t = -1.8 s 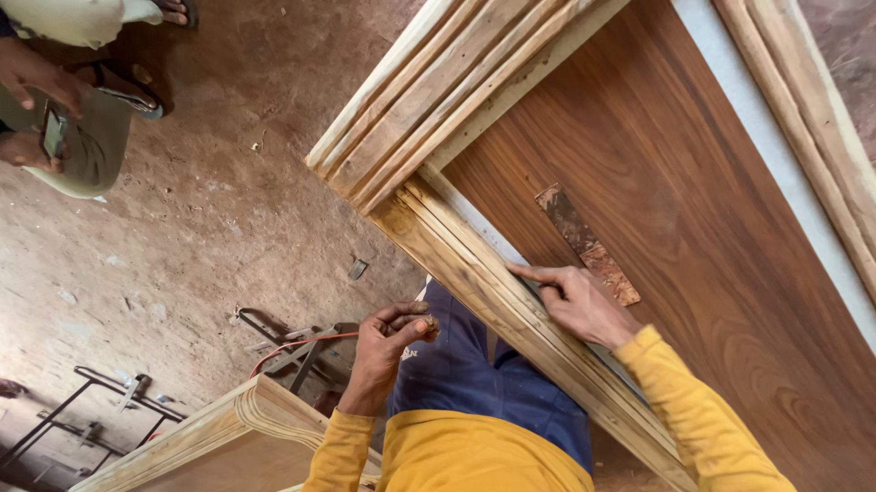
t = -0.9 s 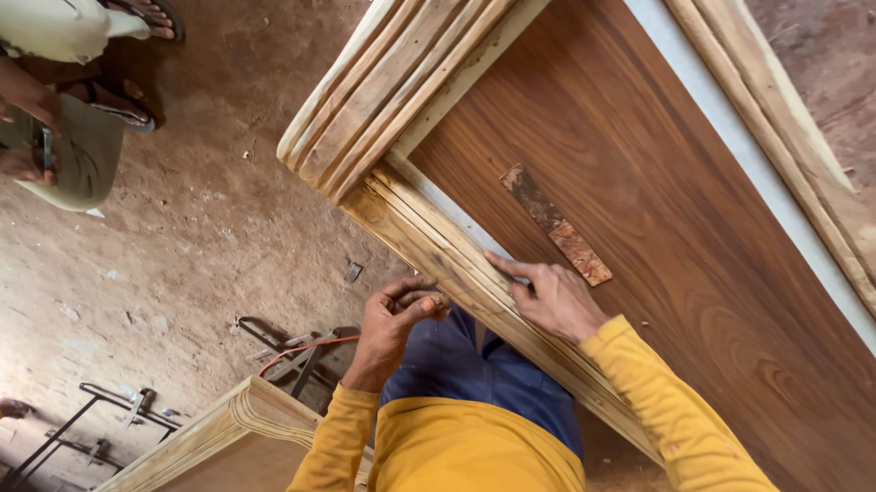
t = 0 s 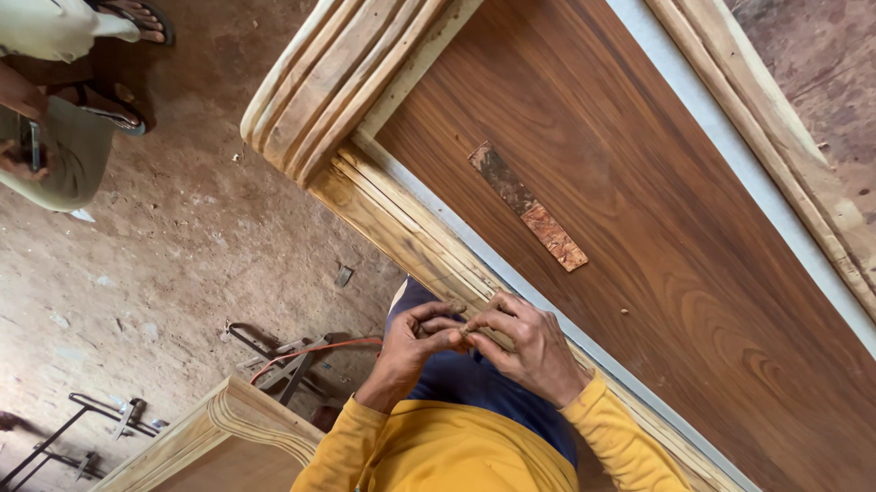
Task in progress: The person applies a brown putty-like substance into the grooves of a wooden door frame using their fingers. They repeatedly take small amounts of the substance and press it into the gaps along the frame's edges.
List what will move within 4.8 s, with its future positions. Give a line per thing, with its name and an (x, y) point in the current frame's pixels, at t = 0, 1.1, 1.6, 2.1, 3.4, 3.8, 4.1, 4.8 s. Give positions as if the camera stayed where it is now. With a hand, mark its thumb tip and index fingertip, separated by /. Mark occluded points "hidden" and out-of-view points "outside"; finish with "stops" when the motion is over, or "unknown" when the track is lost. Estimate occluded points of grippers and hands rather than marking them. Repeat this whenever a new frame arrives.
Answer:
lump of brown putty: (464, 336) (438, 311) (431, 291) (433, 291) (440, 291) (453, 294) (456, 304) (438, 295)
left hand: (456, 334)/(458, 314) (432, 306)/(429, 283) (426, 290)/(425, 267) (429, 288)/(428, 266) (434, 285)/(433, 265) (445, 290)/(446, 268) (452, 302)/(456, 274) (431, 288)/(430, 266)
right hand: (472, 341)/(474, 326) (534, 283)/(506, 244) (539, 276)/(505, 250) (574, 261)/(529, 239) (519, 267)/(481, 237) (516, 285)/(506, 270) (471, 311)/(463, 288) (489, 258)/(469, 228)

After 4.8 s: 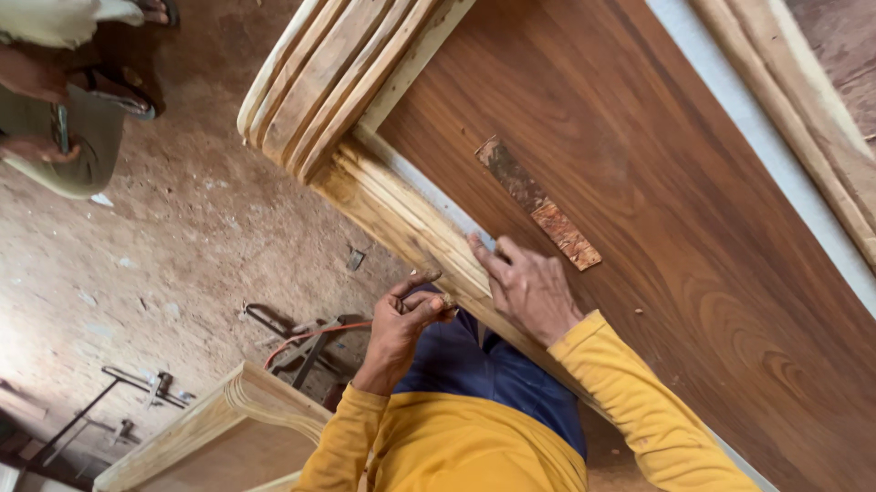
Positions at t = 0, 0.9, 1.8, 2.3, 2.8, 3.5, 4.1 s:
lump of brown putty: (446, 303) (433, 302) (467, 361) (475, 336) (449, 299) hidden hidden
left hand: (439, 298)/(438, 273) (424, 299)/(422, 273) (463, 359)/(466, 334) (472, 339)/(473, 332) (445, 300)/(451, 301) (424, 241)/(456, 265) (493, 250)/(513, 240)
right hand: (496, 266)/(474, 236) (520, 288)/(488, 252) (477, 380)/(487, 359) (520, 362)/(526, 350) (528, 317)/(534, 312) (522, 337)/(548, 311) (417, 349)/(442, 336)

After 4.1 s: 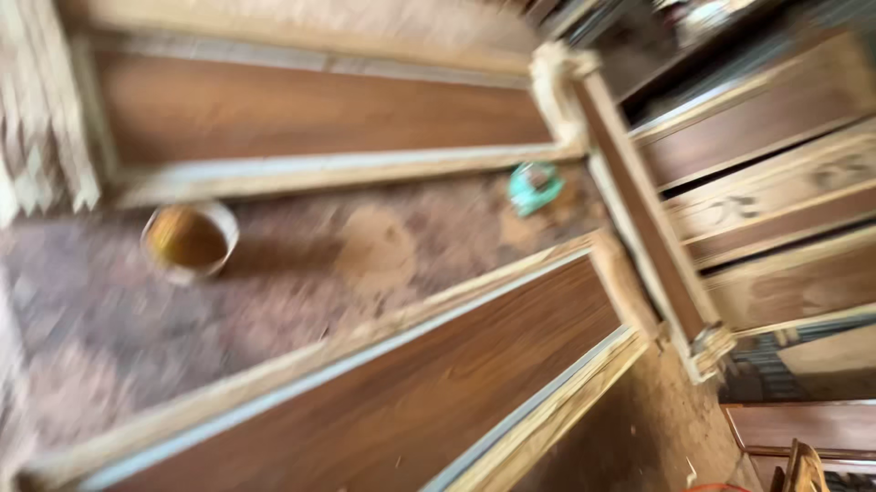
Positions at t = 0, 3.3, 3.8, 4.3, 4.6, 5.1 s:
right hand: (427, 468)/(430, 440) (221, 183)/(225, 170) (230, 170)/(230, 146) (188, 176)/(187, 125) (202, 204)/(187, 176) (380, 282)/(370, 283)

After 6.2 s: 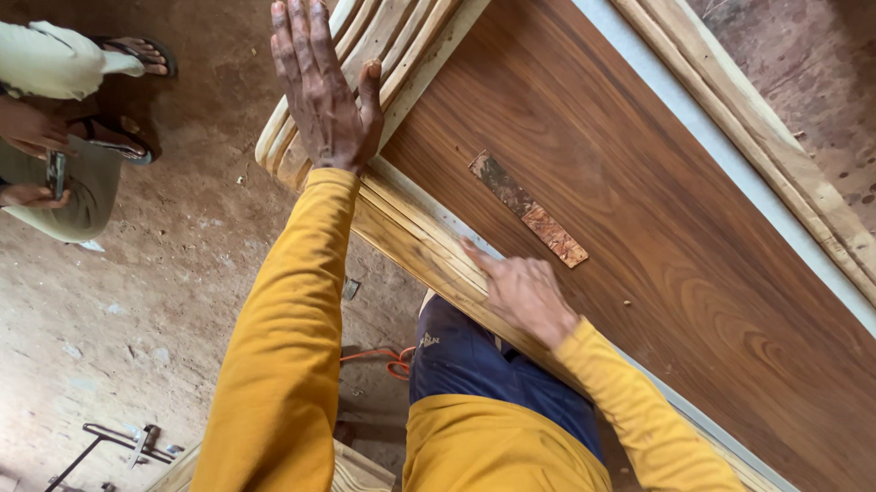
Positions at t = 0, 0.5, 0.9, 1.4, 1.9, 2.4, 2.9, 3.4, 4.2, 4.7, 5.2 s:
left hand: (371, 60)/(312, 5) (372, 58)/outside (371, 54)/outside (370, 44)/outside (357, 42)/outside (281, 100)/(216, 38) unknown
right hand: (498, 274)/(466, 235) (555, 327)/(528, 288) (573, 343)/(554, 307) (551, 322)/(526, 294) (554, 342)/(546, 316) (466, 377)/(470, 344) (454, 446)/(467, 427) (455, 490)/(472, 477) outside outside outside

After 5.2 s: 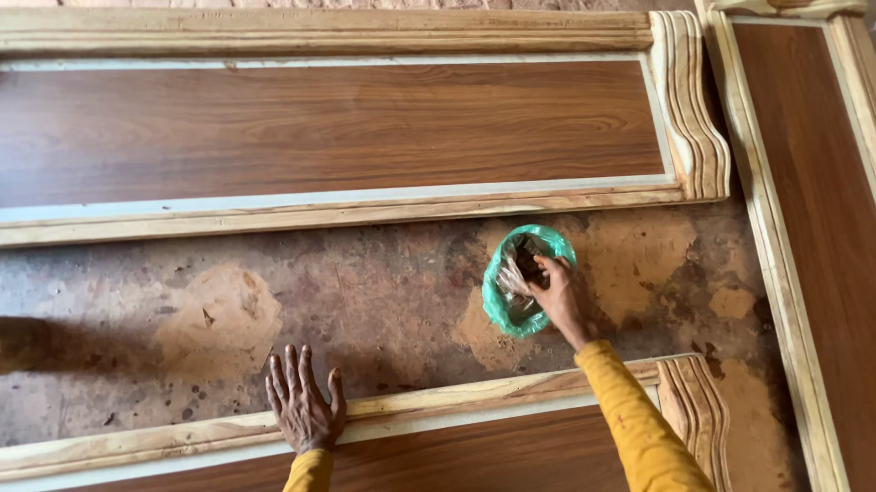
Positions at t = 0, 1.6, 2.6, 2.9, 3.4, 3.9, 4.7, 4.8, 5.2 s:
left hand: (333, 372)/(304, 346) (310, 363)/(256, 347) (260, 473)/(312, 443) outside outside outside outside outside outside
right hand: (528, 287)/(538, 258) (501, 220)/(509, 208) outside outside outside outside outside outside outside

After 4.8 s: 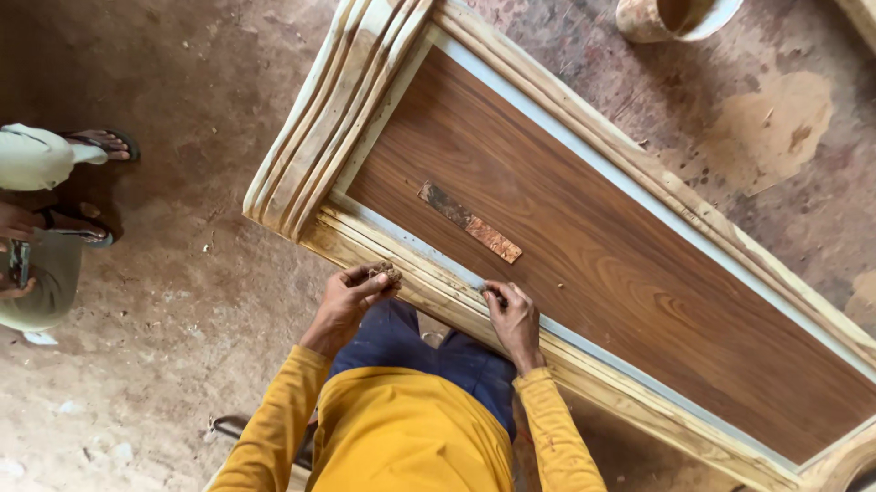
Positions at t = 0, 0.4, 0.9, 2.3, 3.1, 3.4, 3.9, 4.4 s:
lump of brown putty: (387, 273) (389, 273) (396, 265) (412, 261) (413, 266) (419, 272) (420, 278) (460, 309)
left hand: (382, 276)/(387, 268) (383, 277)/(387, 265) (392, 270)/(394, 260) (406, 266)/(406, 255) (410, 269)/(411, 260) (417, 274)/(417, 266) (419, 282)/(421, 270) (457, 320)/(462, 303)
right hand: (488, 292)/(489, 285) (498, 307)/(476, 288) (500, 302)/(471, 279) (507, 305)/(483, 282) (517, 286)/(480, 273) (535, 302)/(501, 287) (548, 322)/(528, 305) (470, 328)/(471, 297)

